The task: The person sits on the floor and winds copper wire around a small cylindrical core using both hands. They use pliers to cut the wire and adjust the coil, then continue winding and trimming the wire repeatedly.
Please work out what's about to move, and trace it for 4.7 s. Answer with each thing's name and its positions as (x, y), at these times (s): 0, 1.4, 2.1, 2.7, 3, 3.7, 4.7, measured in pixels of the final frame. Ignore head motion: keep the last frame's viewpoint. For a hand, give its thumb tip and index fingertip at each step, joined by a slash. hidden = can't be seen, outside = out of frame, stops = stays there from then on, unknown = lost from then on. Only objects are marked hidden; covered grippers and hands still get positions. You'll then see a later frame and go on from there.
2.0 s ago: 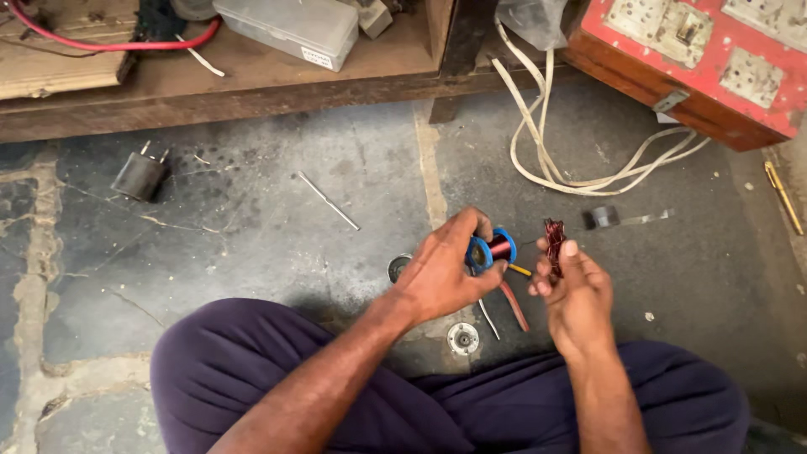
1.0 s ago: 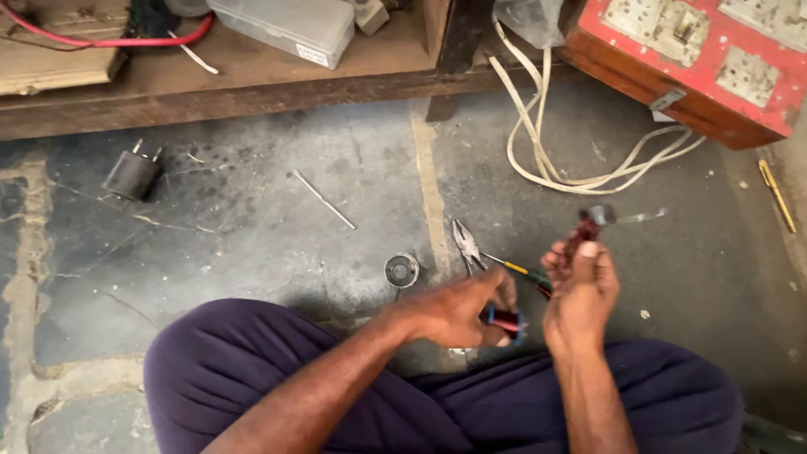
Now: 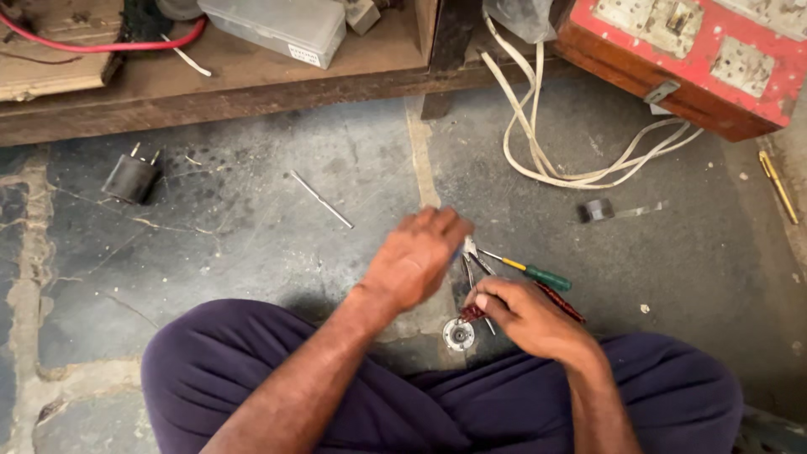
blue spool of copper wire: (456, 252) (472, 287) (457, 240) (447, 221) (494, 282) (492, 288) (490, 263)
bundle of dark red copper wire: (477, 310) (511, 256) (492, 264) (517, 269) (528, 271) (522, 271) (525, 266)
left hand: (444, 261)/(467, 233) (492, 309)/(476, 280) (462, 232)/(477, 229) (447, 204)/(471, 206) (506, 321)/(512, 268) (491, 309)/(498, 273) (497, 280)/(497, 259)
right hand: (477, 302)/(472, 305) (537, 254)/(525, 234) (474, 259)/(470, 238) (486, 259)/(476, 266) (544, 245)/(525, 251) (533, 240)/(520, 241) (542, 246)/(529, 242)

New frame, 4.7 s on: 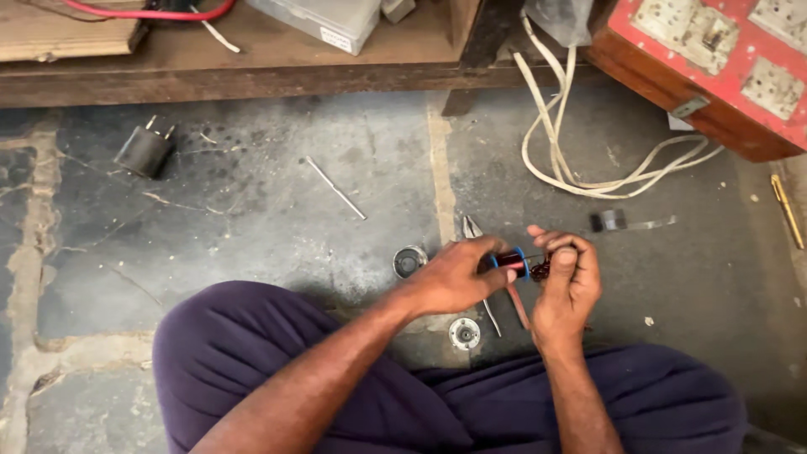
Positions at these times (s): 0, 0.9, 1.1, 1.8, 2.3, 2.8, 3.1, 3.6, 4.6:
blue spool of copper wire: (508, 262) (509, 324) (493, 280) (473, 213) (479, 201) (496, 249) (515, 282) (502, 267) (497, 245)
bundle of dark red copper wire: (545, 267) (605, 265) (580, 259) (496, 261) (527, 269) (565, 281) (575, 280) (563, 287) (593, 263)
left hand: (514, 279)/(515, 259) (502, 342)/(515, 321) (482, 287)/(478, 264) (473, 204)/(483, 225) (494, 216)/(482, 216) (498, 272)/(485, 255) (516, 281)/(516, 292) (506, 283)/(500, 262) (523, 250)/(519, 235)
right hand: (564, 249)/(550, 243) (646, 251)/(609, 251) (606, 236)/(578, 239) (482, 266)/(490, 249) (515, 266)/(513, 272) (599, 257)/(576, 252) (623, 246)/(586, 262) (609, 252)/(572, 262) (587, 239)/(589, 244)

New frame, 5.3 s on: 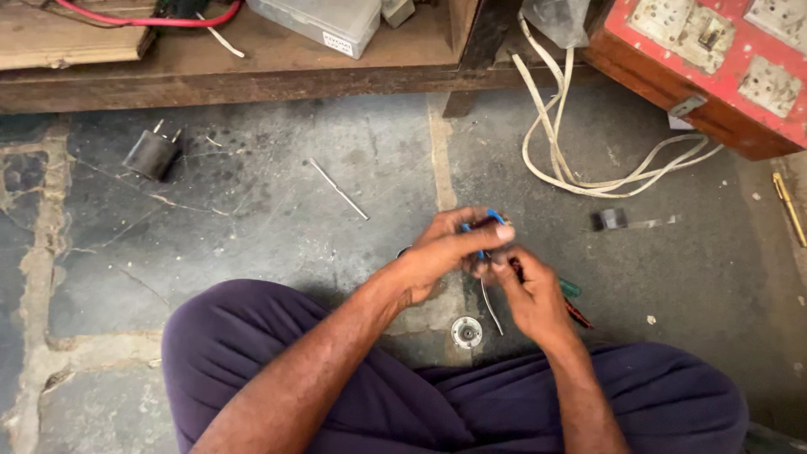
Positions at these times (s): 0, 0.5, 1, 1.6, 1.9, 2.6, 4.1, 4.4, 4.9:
blue spool of copper wire: (485, 231) (520, 266) (481, 304) (465, 239) (533, 302) (512, 305) (509, 244) (514, 248) (512, 250)
bundle of dark red copper wire: (514, 267) (555, 264) (531, 287) (553, 271) (596, 282) (545, 271) (434, 193) (438, 196) (429, 195)
left hand: (502, 229)/(503, 229) (518, 262)/(523, 253) (482, 332)/(472, 295) (496, 262)/(472, 245) (523, 322)/(537, 304) (529, 314)/(514, 240) (410, 153)/(445, 202) (415, 155)/(449, 197) (407, 148)/(437, 191)
right hand: (493, 258)/(490, 263) (587, 241)/(559, 276) (510, 264)/(518, 288) (587, 245)/(571, 283) (640, 242)/(613, 262) (582, 242)/(555, 247) (545, 248)/(532, 228) (560, 240)/(533, 222) (512, 254)/(523, 231)

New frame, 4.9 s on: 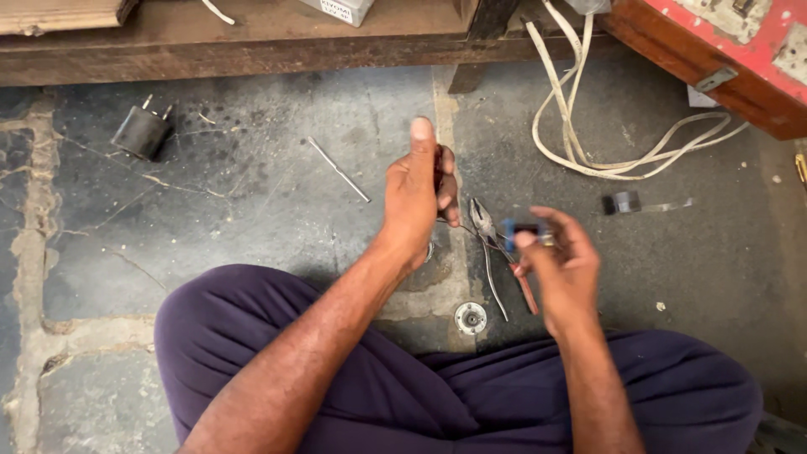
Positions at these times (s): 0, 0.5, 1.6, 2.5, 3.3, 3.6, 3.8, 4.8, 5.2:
blue spool of copper wire: (528, 235) (722, 261) (780, 230) stops
bundle of dark red copper wire: (439, 174) (330, 109) (474, 197) (512, 255) (508, 239) (491, 237) (490, 237) (472, 223) (467, 216)
pliers with one red handle: (492, 242) (492, 242) (492, 242) (492, 242) (492, 242) (505, 254) (509, 255) (509, 258) (493, 246)
left hand: (416, 122)/(448, 169) (278, 67)/(342, 111) (474, 161)/(496, 181) (520, 213)/(503, 187) (477, 246)/(488, 228) (462, 247)/(471, 225) (462, 245)/(470, 229) (471, 227)/(457, 227) (471, 230)/(466, 221)
right hand: (525, 238)/(536, 214) (752, 243)/(743, 248) (621, 235)/(647, 207) (496, 270)/(509, 222) (522, 228)/(519, 224) (486, 293)/(517, 248) (499, 283)/(527, 252) (502, 260)/(507, 268) (491, 260)/(499, 272)

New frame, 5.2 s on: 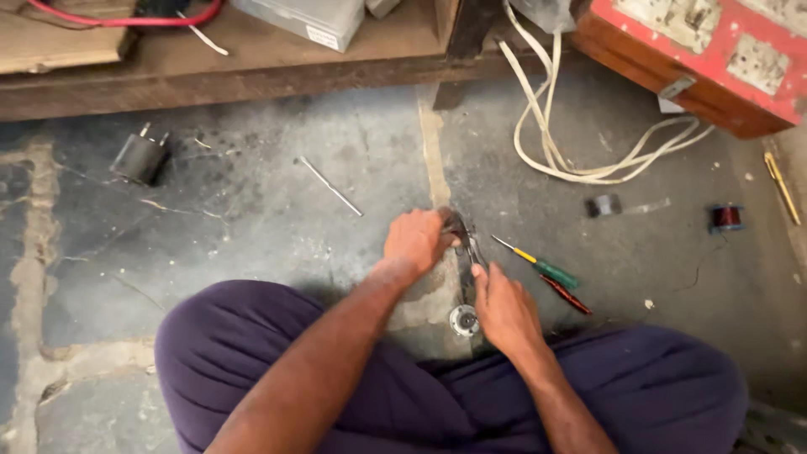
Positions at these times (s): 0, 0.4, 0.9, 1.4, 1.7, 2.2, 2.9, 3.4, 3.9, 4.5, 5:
bundle of dark red copper wire: (451, 226) (459, 238) (455, 223) (459, 223) (459, 226) (454, 237) (457, 231) (481, 246) (484, 256) (487, 200) (516, 272)
pliers with one red handle: (473, 250) (480, 249) (498, 239) (495, 235) (470, 247) (476, 253) (507, 225) stops
left hand: (456, 239)/(451, 230) (458, 265)/(447, 243) (447, 235)/(447, 228) (452, 233)/(448, 230) (447, 239)/(447, 234) (452, 238)/(447, 233) (444, 238)/(445, 223) (490, 267)/(486, 235) (472, 264)/(468, 257) (484, 207)/(488, 189) (522, 250)/(504, 252)
right hand: (477, 266)/(486, 278) (482, 265)/(488, 277) (495, 259)/(506, 255) (491, 259)/(501, 260) (470, 265)/(483, 266) (476, 266)/(490, 268) (497, 255)/(522, 227) (498, 262)/(496, 236) (493, 264)/(489, 242) (452, 286)/(459, 249) (551, 224)/(551, 226)

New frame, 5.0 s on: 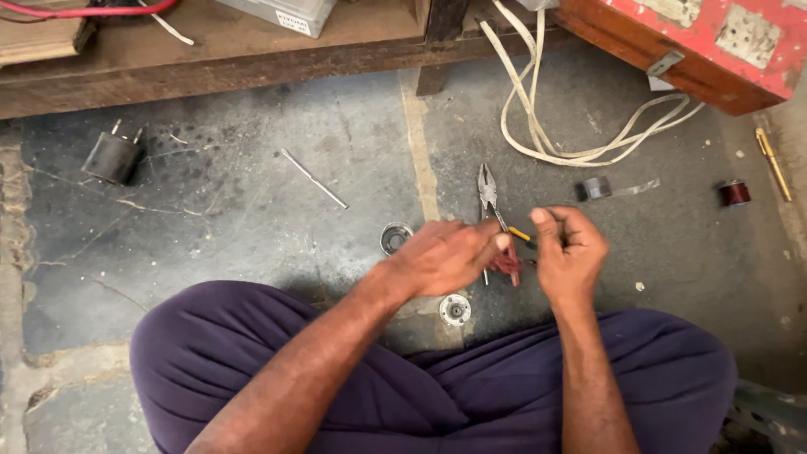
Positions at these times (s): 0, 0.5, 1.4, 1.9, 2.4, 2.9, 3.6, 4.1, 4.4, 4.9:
blue spool of copper wire: (734, 193) (721, 195) (682, 180) (688, 156) (646, 164) (635, 175) (589, 193) (599, 211) (582, 230) (560, 233)
bundle of dark red copper wire: (503, 262) (464, 199) (471, 234) (505, 266) (479, 264) (469, 232) (463, 235) (494, 266) (472, 239) (483, 247)
left hand: (509, 240)/(491, 241) (450, 170)/(437, 181) (464, 199)/(446, 202) (498, 229)/(481, 234) (488, 238)/(467, 227) (457, 194)/(443, 202) (454, 198)/(443, 208) (493, 227)/(477, 235) (466, 207)/(446, 211) (478, 210)/(464, 227)
right hand: (539, 211)/(539, 213) (451, 264)/(451, 254) (459, 286)/(457, 277) (511, 238)/(505, 236) (500, 264)/(496, 256) (453, 274)/(449, 270) (451, 278)/(451, 281) (502, 243)/(497, 237) (463, 282)/(464, 276) (478, 249)/(479, 255)

